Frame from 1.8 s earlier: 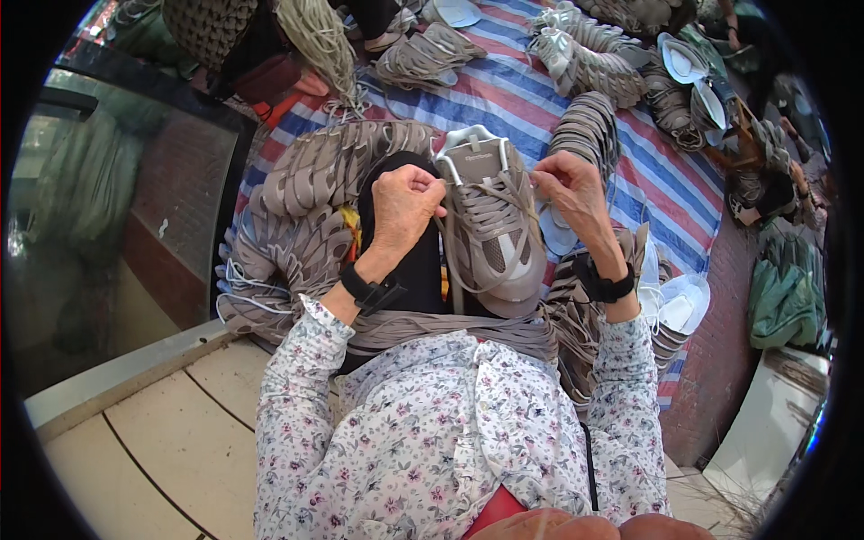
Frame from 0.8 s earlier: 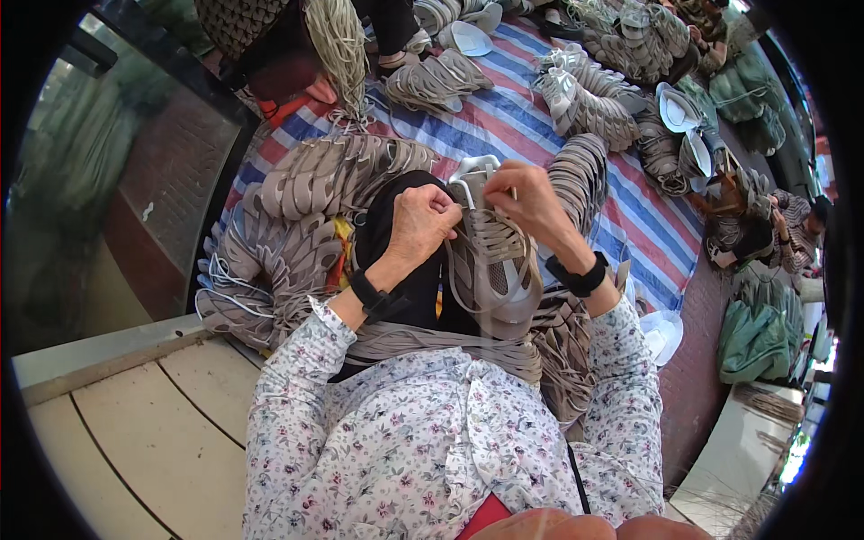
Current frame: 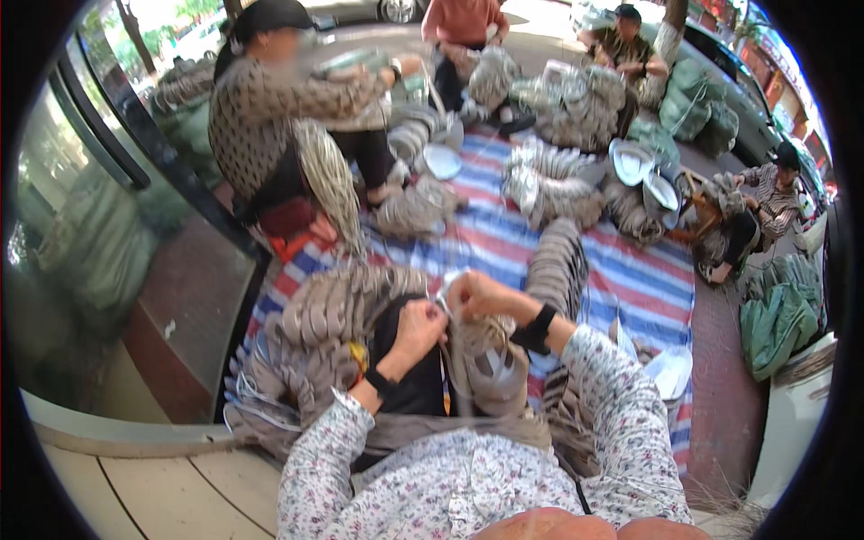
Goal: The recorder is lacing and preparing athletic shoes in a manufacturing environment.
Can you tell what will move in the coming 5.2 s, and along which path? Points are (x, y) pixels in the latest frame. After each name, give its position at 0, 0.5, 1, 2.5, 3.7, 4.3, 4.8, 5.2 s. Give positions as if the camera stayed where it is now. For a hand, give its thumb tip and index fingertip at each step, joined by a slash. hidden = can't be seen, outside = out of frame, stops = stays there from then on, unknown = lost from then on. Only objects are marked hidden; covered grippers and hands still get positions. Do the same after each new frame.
left hand: (445, 311)/(440, 318) (442, 318)/(445, 314) (438, 347)/(434, 349) (472, 299)/(475, 292) (446, 281)/(445, 281) (376, 282)/(376, 281) (271, 310)/(269, 311) (260, 285)/(258, 282)
right hand: (459, 316)/(454, 310) (547, 218)/(545, 215) (551, 230)/(543, 231) (498, 300)/(496, 298) (481, 310)/(480, 302) (482, 312)/(490, 317) (493, 289)/(490, 294) (489, 294)/(480, 285)

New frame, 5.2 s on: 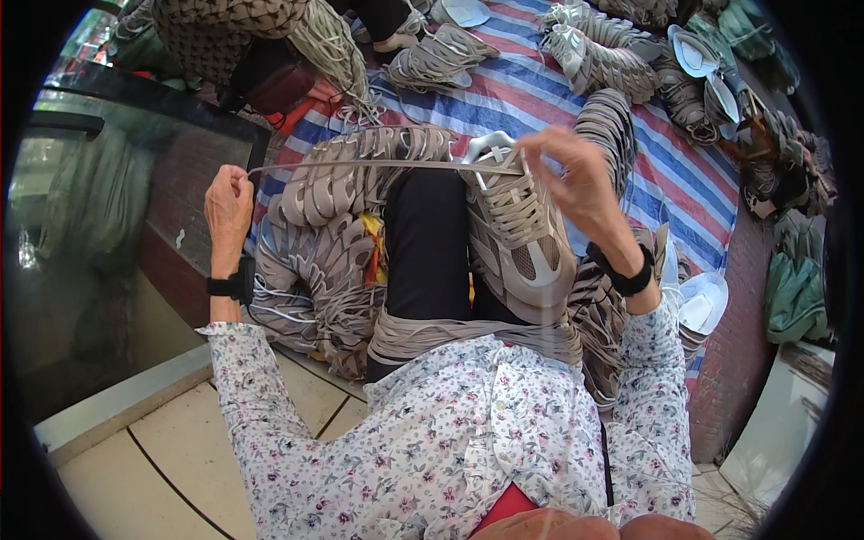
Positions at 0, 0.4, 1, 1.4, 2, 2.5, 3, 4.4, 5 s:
taupe and white laced shoe upper: (521, 229) (511, 228) (517, 236) (514, 233) (511, 226) (511, 226) (511, 226) (517, 216) (510, 210)
left hand: (242, 177)/(240, 174) (259, 191)/(258, 189) (272, 138)/(281, 124) (274, 145)/(278, 140) (287, 162)/(290, 155) (283, 165)/(290, 159) (283, 173)/(291, 167) (261, 169)/(271, 162) (435, 177)/(438, 186)
right hand: (531, 170)/(521, 156) (669, 113)/(660, 80) (512, 168)/(505, 162) (516, 171)/(507, 165) (650, 108)/(624, 70) (639, 122)/(612, 82) (407, 328)/(390, 300) (508, 157)/(503, 158) (696, 175)/(687, 162)

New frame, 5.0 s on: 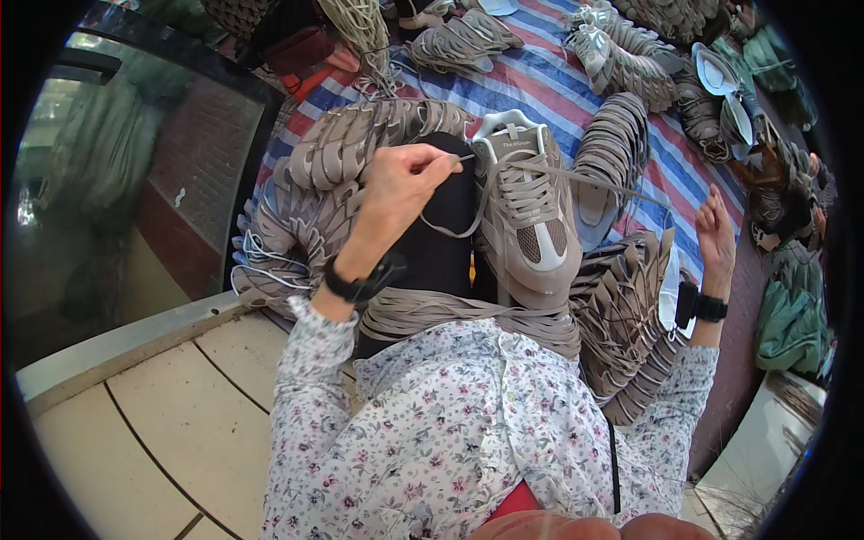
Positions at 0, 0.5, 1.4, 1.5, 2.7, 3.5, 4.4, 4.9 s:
taupe and white laced shoe upper: (527, 205) (517, 207) (518, 211) (516, 212) (524, 214) (522, 215) (511, 222) (514, 223)
taupe shoelace: (527, 189) (514, 193) (512, 195) (510, 196) (518, 195) (514, 195) (506, 202) (505, 204)
left hand: (450, 159)/(452, 169) (458, 163)/(452, 171) (467, 158)/(460, 164) (467, 158)/(461, 165) (496, 167)/(490, 152) (468, 175)/(483, 183) (518, 154)/(523, 151) (501, 133)/(497, 134)
right hand: (716, 197)/(708, 182) (655, 189)/(649, 181) (540, 147)/(535, 128) (536, 145)/(530, 125) (589, 90)/(593, 96) (655, 75)/(650, 79) (536, 161)/(538, 161) (527, 175)/(533, 168)

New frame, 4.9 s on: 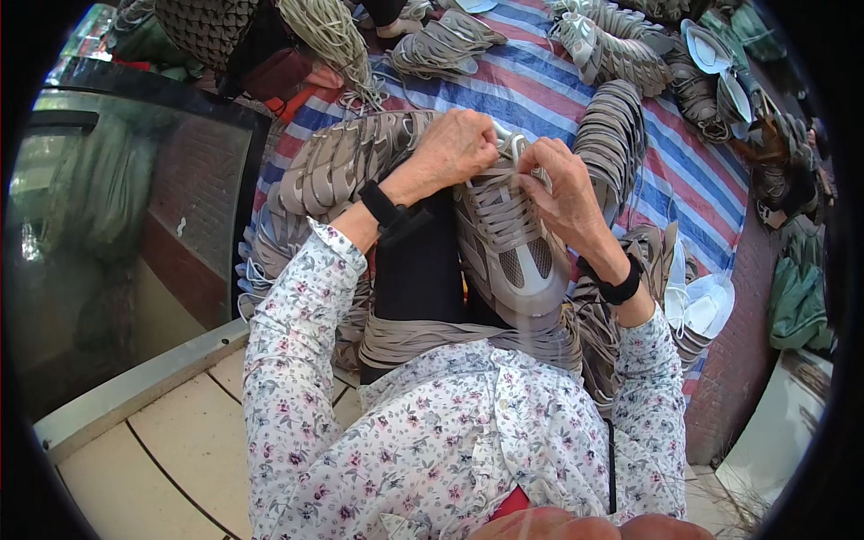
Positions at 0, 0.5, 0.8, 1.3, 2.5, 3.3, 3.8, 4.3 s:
taupe and white laced shoe upper: (512, 229) (508, 229) (531, 244) (539, 248) (535, 183) (655, 270) (771, 255) (549, 96)
taupe shoelace: (501, 212) (501, 201) (498, 198) (497, 194) (455, 128) (475, 183) (536, 201) hidden
taupe and white shoe upper: hidden hidden hidden hidden (677, 324) (679, 321) (755, 290) (549, 98)
left hand: (491, 142)/(487, 142) (334, 149)/(334, 150) (309, 188)/(308, 188) (308, 204)/(306, 203) (450, 98)/(459, 102) (477, 142)/(471, 147) (537, 146)/(542, 141) (509, 191)/(520, 178)
right hand: (520, 181)/(525, 174) (531, 163)/(533, 159) (532, 156)/(526, 150) (559, 168)/(552, 166) (556, 213)/(557, 190) (564, 208)/(557, 192) (569, 198)/(553, 190) (575, 127)/(576, 136)

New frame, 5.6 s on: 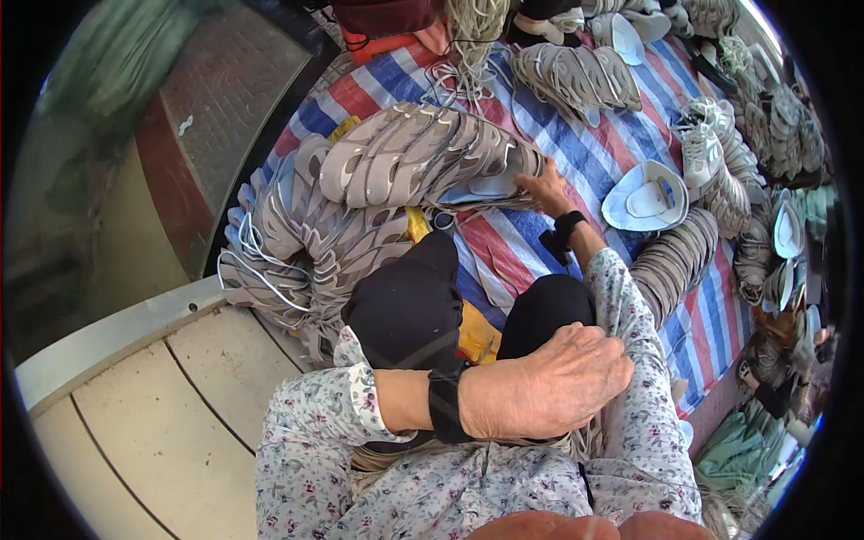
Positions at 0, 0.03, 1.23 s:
unlaced taupe shoe upper: (489, 186) (489, 185) (673, 454)
left hand: (600, 391)/(615, 372) (597, 393)/(614, 373) (662, 482)/(681, 466)
right hand: (512, 175)/(544, 158) (516, 178)/(546, 159) (748, 468)/(760, 431)

